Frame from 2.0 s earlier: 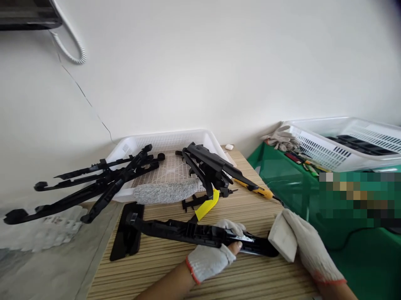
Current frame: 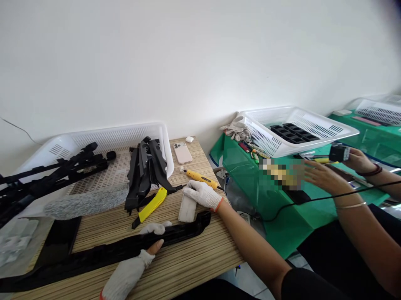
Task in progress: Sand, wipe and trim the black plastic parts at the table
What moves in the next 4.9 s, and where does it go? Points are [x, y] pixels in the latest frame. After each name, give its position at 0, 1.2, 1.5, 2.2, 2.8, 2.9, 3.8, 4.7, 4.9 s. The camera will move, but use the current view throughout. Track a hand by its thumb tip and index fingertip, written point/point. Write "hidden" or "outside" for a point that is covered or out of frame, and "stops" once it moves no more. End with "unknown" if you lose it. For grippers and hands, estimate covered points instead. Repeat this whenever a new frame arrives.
long black plastic part: [122, 248] [128, 248] [127, 248] [128, 262] [78, 287] [72, 296] outside outside outside
white sanding sponge: [188, 208] [188, 208] [188, 208] [191, 211] [188, 222] [187, 227] [182, 225] [179, 220] [182, 233]
left hand: [167, 233]/[160, 233] [165, 234]/[159, 233] [166, 234]/[161, 233] [159, 243]/[154, 241] [137, 251]/[139, 242] [136, 253]/[139, 245] [138, 251]/[130, 242] outside outside
right hand: [184, 188]/[189, 193] [181, 193]/[190, 196] [182, 192]/[191, 196] [184, 192]/[191, 197] [181, 204]/[188, 205] [180, 207]/[188, 206] [180, 222]/[180, 208] [182, 213]/[187, 208] [186, 229]/[190, 220]

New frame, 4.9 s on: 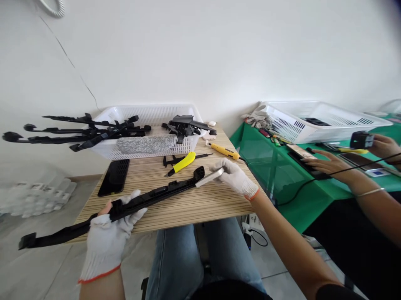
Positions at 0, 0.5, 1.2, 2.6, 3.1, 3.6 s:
long black plastic part: [128, 208] [133, 204] [139, 203] [148, 203] stops
white sanding sponge: [210, 177] [210, 181] [208, 182] [205, 190] [168, 210] [175, 200]
left hand: [113, 201]/[120, 200] [117, 200]/[123, 200] [125, 197]/[128, 198] [122, 201]/[130, 203] unknown
right hand: [214, 173]/[217, 169] [223, 181]/[216, 180] [215, 181]/[217, 181] [212, 180]/[212, 173] [171, 199]/[176, 190] [178, 190]/[185, 181]

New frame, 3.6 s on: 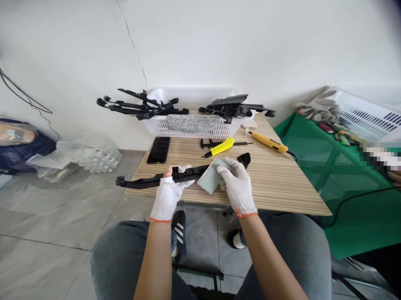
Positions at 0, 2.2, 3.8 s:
long black plastic part: [183, 175] [187, 173] [214, 174]
white sanding sponge: [212, 177] [199, 175] [277, 163]
left hand: [170, 163]/[175, 170] [188, 173]/[182, 170] [205, 257]/[198, 252]
right hand: [218, 166]/[223, 161] [201, 175]/[208, 180] [252, 179]/[257, 169]

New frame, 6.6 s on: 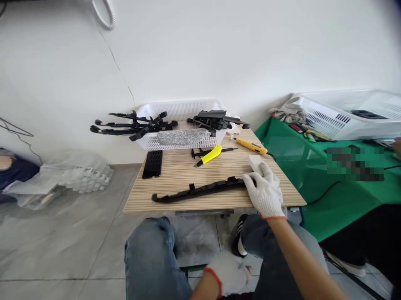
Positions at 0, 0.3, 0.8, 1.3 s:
long black plastic part: [207, 189] [207, 189] [213, 181] [213, 179]
white sanding sponge: [258, 164] [257, 163] [260, 166] [244, 182]
right hand: [245, 176]/[245, 176] [246, 177]/[245, 176] [261, 173]/[255, 169] [256, 168]/[253, 181]

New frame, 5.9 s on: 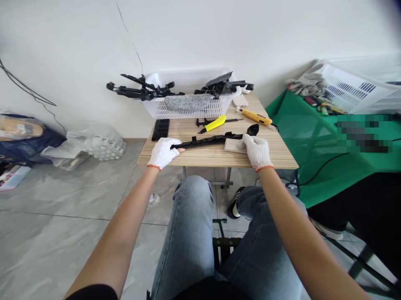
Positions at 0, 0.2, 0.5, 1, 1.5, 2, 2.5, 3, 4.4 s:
long black plastic part: [212, 140] [212, 140] [211, 139] [211, 139] [209, 138] [209, 137] [209, 137] [210, 137] [203, 133]
white sanding sponge: hidden [235, 146] [244, 136] [236, 141] [236, 141] [236, 141] [240, 139] [236, 144] [222, 137]

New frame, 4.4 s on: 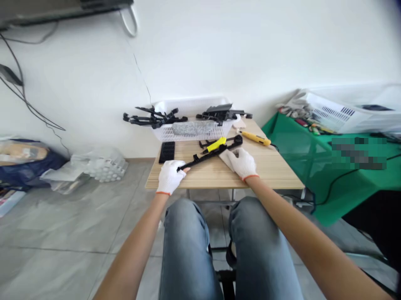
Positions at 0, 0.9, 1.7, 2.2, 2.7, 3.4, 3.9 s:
long black plastic part: [210, 155] [216, 161] [219, 165] [223, 161] [224, 160] [223, 157] [222, 157]
white sanding sponge: [227, 158] [259, 146] [253, 147] [255, 144] [258, 143] [259, 141] [267, 143]
left hand: [187, 168]/[184, 165] [189, 171]/[184, 169] [190, 175]/[184, 174] [198, 168]/[191, 162] [200, 161]/[196, 156] stops
right hand: [227, 151]/[230, 156] [260, 142]/[264, 145] [252, 145]/[255, 149] [256, 141]/[255, 147] [257, 140]/[256, 145] [255, 140]/[255, 146] [263, 142]/[262, 136]

